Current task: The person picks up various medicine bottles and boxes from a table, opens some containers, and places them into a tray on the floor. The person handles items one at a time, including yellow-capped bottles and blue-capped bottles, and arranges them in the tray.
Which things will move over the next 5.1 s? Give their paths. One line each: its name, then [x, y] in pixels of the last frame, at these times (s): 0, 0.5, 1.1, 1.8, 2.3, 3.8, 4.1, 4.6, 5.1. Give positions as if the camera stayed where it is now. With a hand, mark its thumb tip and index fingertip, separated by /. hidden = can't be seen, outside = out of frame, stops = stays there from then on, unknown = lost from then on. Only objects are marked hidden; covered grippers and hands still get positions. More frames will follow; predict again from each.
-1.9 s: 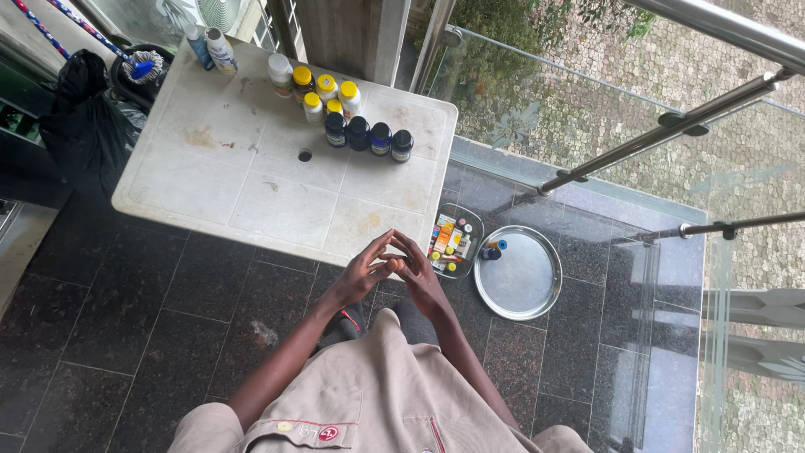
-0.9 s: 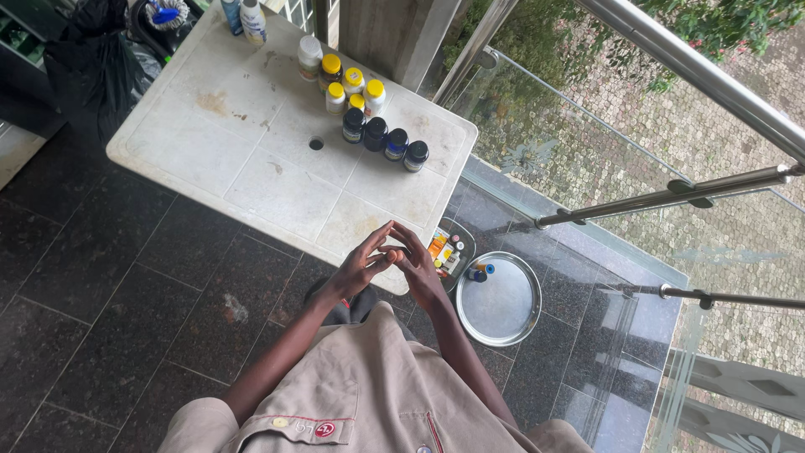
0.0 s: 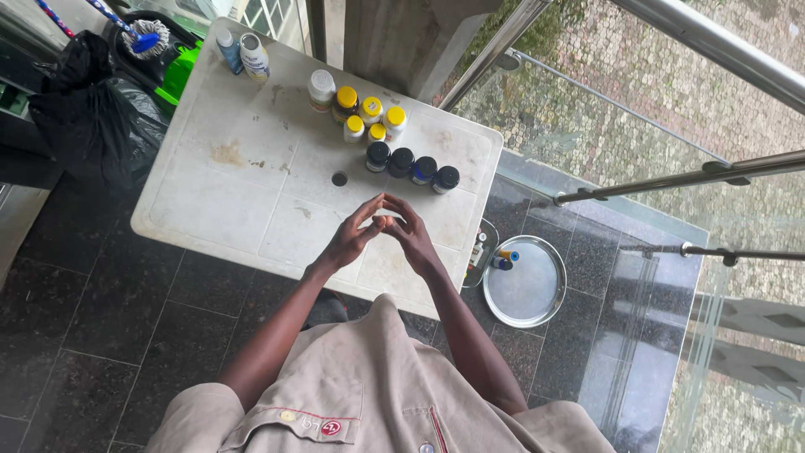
dark medicine bottle with black cap: [376, 156] [376, 156] [379, 158] [375, 189] [401, 240] [415, 325] [411, 338] [434, 356] [499, 380]
left hand: [383, 222]/[380, 194] [358, 149]/[365, 145] [363, 149]/[369, 144] [365, 181]/[369, 176] [397, 254]/[398, 242] [421, 340]/[429, 324] [419, 352]/[427, 332] [450, 373]/[462, 345] [529, 405]/[532, 378]
right hand: [388, 222]/[385, 195] [390, 165]/[387, 158] [389, 165]/[386, 161] [381, 196]/[382, 196] [404, 256]/[410, 260] [437, 352]/[428, 324] [433, 361]/[421, 335] [467, 374]/[446, 348] [534, 398]/[509, 373]

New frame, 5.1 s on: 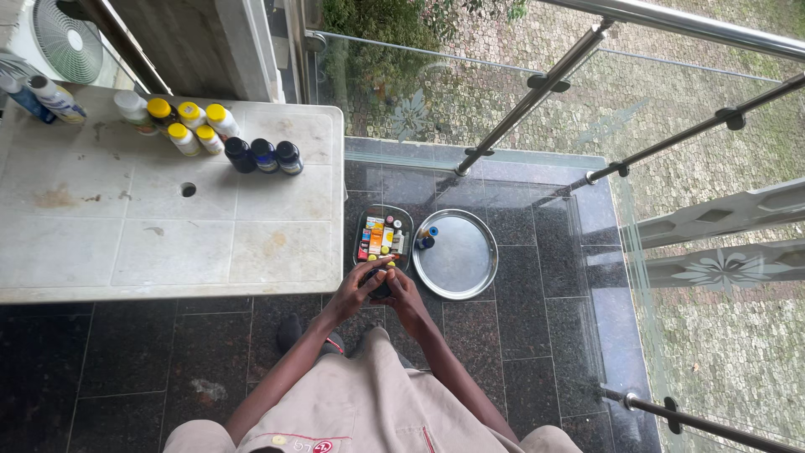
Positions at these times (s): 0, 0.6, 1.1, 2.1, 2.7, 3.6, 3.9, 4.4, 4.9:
dark medicine bottle with black cap: [380, 286] [405, 294] [397, 287] [448, 290] [502, 286] [513, 270] [514, 264] [549, 247] [572, 241]
left hand: [383, 276]/[391, 259] [407, 281]/[411, 275] [396, 284]/[404, 274] [456, 289]/[451, 275] [509, 285]/[504, 273] [520, 269]/[514, 260] [521, 270]/[515, 257] [557, 254]/[553, 242] [578, 245]/[574, 232]
right hand: [393, 271]/[376, 269] [414, 288]/[403, 273] [407, 284]/[395, 268] [464, 288]/[448, 273] [520, 282]/[498, 269] [535, 266]/[511, 255] [536, 261]/[513, 249] [567, 243]/[541, 235] [589, 235]/[561, 230]

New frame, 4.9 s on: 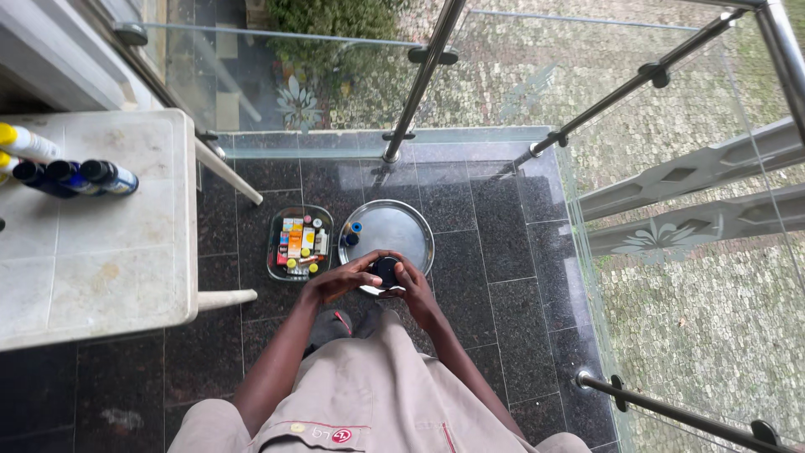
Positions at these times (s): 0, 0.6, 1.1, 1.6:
dark medicine bottle with black cap: [386, 272] [382, 269] [373, 244] [356, 235]
left hand: [379, 282]/[396, 258] [378, 272]/[387, 255] [373, 250]/[379, 229] [358, 246]/[352, 228]
right hand: [400, 265]/[386, 255] [389, 258]/[378, 258] [381, 236]/[375, 235] [361, 229]/[363, 226]

